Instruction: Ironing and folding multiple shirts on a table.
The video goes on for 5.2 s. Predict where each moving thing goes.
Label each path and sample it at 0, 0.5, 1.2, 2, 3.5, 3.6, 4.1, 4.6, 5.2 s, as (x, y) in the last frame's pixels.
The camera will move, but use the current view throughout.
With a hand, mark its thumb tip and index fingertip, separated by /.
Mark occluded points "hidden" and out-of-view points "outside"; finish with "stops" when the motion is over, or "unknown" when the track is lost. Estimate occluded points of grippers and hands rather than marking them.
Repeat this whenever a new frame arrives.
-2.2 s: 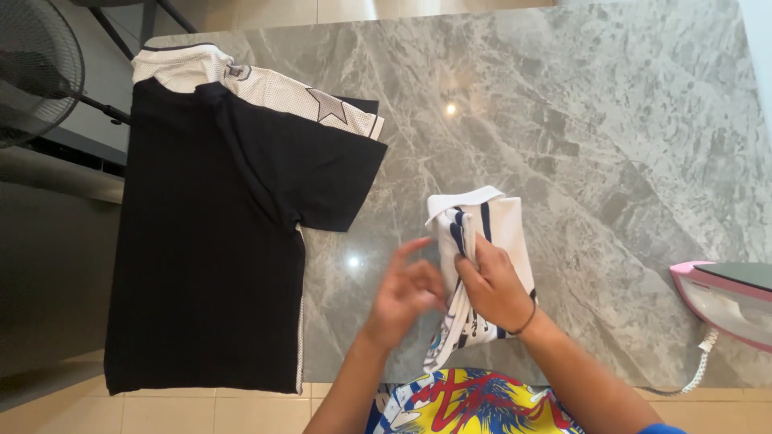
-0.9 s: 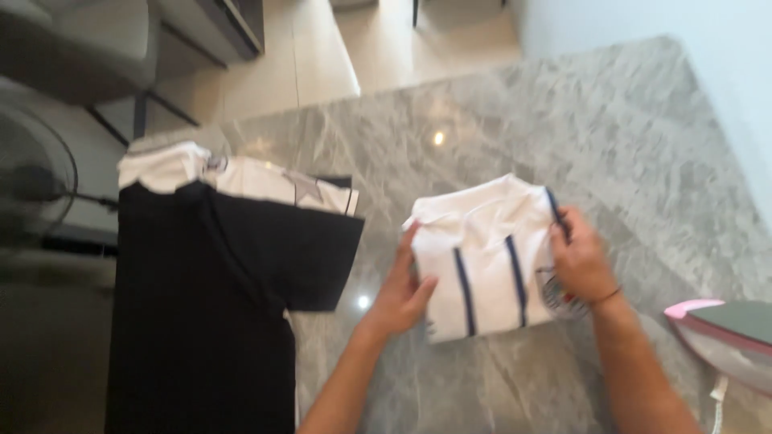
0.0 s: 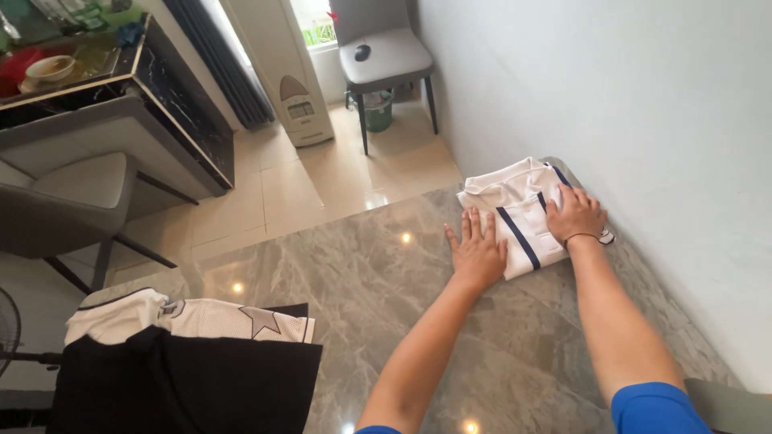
black T-shirt: (175, 392) (175, 392) (175, 392) (175, 392) outside outside outside outside (367, 433)
left hand: (505, 242)/(492, 208) (510, 238)/(488, 212) (524, 244)/(504, 210) (376, 397)/(372, 395) outside outside outside outside (221, 348)/(212, 343)
right hand: (549, 203)/(562, 185) (558, 207)/(569, 190) (561, 215)/(579, 198) (422, 325)/(420, 320) outside outside (294, 366)/(296, 370) (486, 382)/(458, 349) (437, 287)/(443, 280)

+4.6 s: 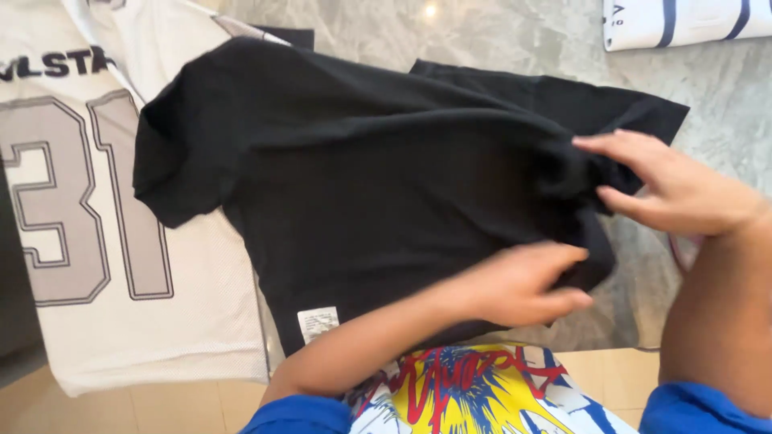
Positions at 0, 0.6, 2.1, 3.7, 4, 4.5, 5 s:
black T-shirt: (404, 193) (418, 189) (428, 156) (440, 170) (427, 154) (455, 125) (476, 136)
left hand: (581, 287)/(577, 246) (258, 39)/(244, 27) (240, 39)/(208, 0) (270, 78)/(229, 35) outside outside outside/(497, 7)
right hand: (615, 174)/(597, 128) (585, 40)/(596, 32) outside outside (744, 2)/outside outside (656, 121)/(690, 102)

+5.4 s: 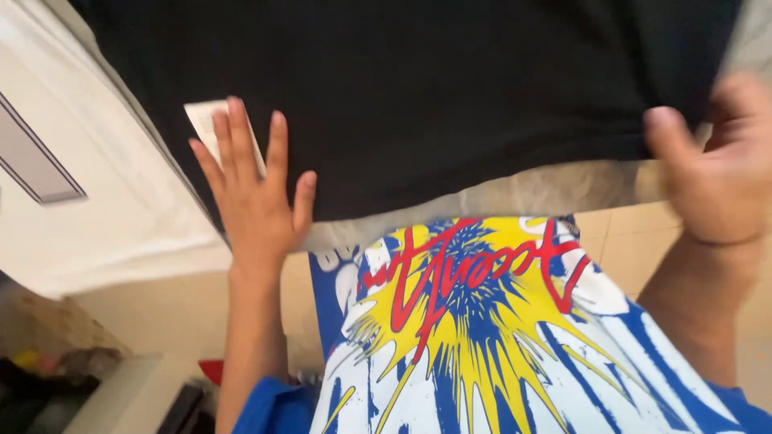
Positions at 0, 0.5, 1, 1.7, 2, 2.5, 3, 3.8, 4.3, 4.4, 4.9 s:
black T-shirt: (410, 72) outside stops
left hand: (308, 172)/(275, 123) (350, 167)/(320, 100) (380, 196)/(360, 125) unknown
right hand: (662, 136)/(693, 131) (592, 104)/(652, 54) (509, 128)/(563, 23) outside unknown

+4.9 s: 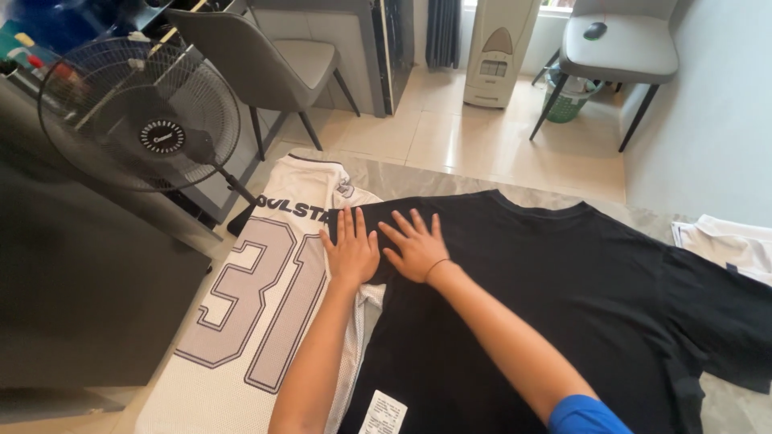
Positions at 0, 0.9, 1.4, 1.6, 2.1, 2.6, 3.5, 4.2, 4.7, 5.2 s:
left hand: (373, 234)/(356, 210) (400, 251)/(399, 225) (421, 277)/(429, 252) (420, 284)/(426, 262) (409, 426)/(413, 388) outside/(498, 431) outside (639, 264)/(627, 230) (632, 275)/(627, 237) (631, 275)/(624, 236)
right hand: (387, 253)/(381, 224) (428, 279)/(435, 243) (408, 340)/(423, 294) (400, 371)/(412, 324) outside/(410, 383) outside outside (693, 319)/(742, 296) (698, 315)/(754, 310) (708, 314)/(742, 293)

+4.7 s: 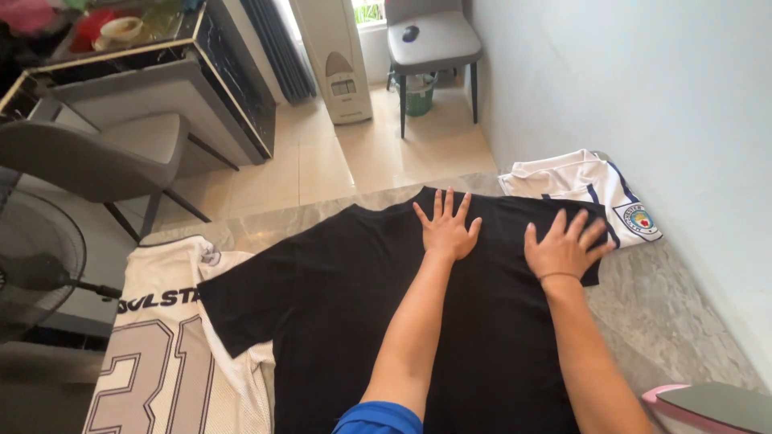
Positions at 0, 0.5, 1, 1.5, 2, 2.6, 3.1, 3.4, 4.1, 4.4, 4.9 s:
left hand: (478, 220)/(466, 194) (477, 221)/(463, 194) (476, 221)/(463, 194) (479, 218)/(464, 190) (477, 220)/(464, 193) (477, 218)/(464, 191) (469, 208)/(457, 186) (434, 207)/(422, 186) (379, 234)/(365, 212) (344, 247)/(330, 222) (271, 297)/(243, 277)
right hand: (528, 231)/(556, 213) (532, 227)/(545, 205) (550, 223)/(584, 203) (532, 221)/(550, 197) (549, 235)/(565, 211) (529, 224)/(545, 198) (482, 233)/(484, 206) (439, 223)/(443, 197) (394, 254)/(391, 223) (389, 252)/(387, 221) (274, 310)/(267, 280)

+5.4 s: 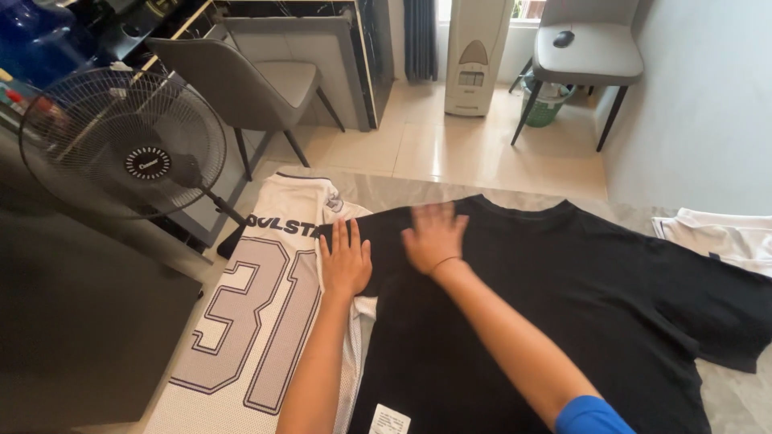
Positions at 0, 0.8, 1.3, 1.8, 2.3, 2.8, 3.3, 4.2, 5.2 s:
left hand: (367, 241)/(351, 218) (366, 240)/(355, 216) (369, 241)/(365, 216) (404, 292)/(405, 269) (409, 355)/(412, 328) (420, 370)/(421, 343) outside/(549, 405) (635, 261)/(621, 254) (627, 234)/(623, 202)
right hand: (405, 231)/(417, 202) (413, 236)/(423, 203) (438, 253)/(452, 221) (407, 328)/(419, 290) (402, 352)/(410, 313) outside/(548, 384) outside/(669, 422) (637, 327)/(667, 291) (661, 260)/(701, 238)

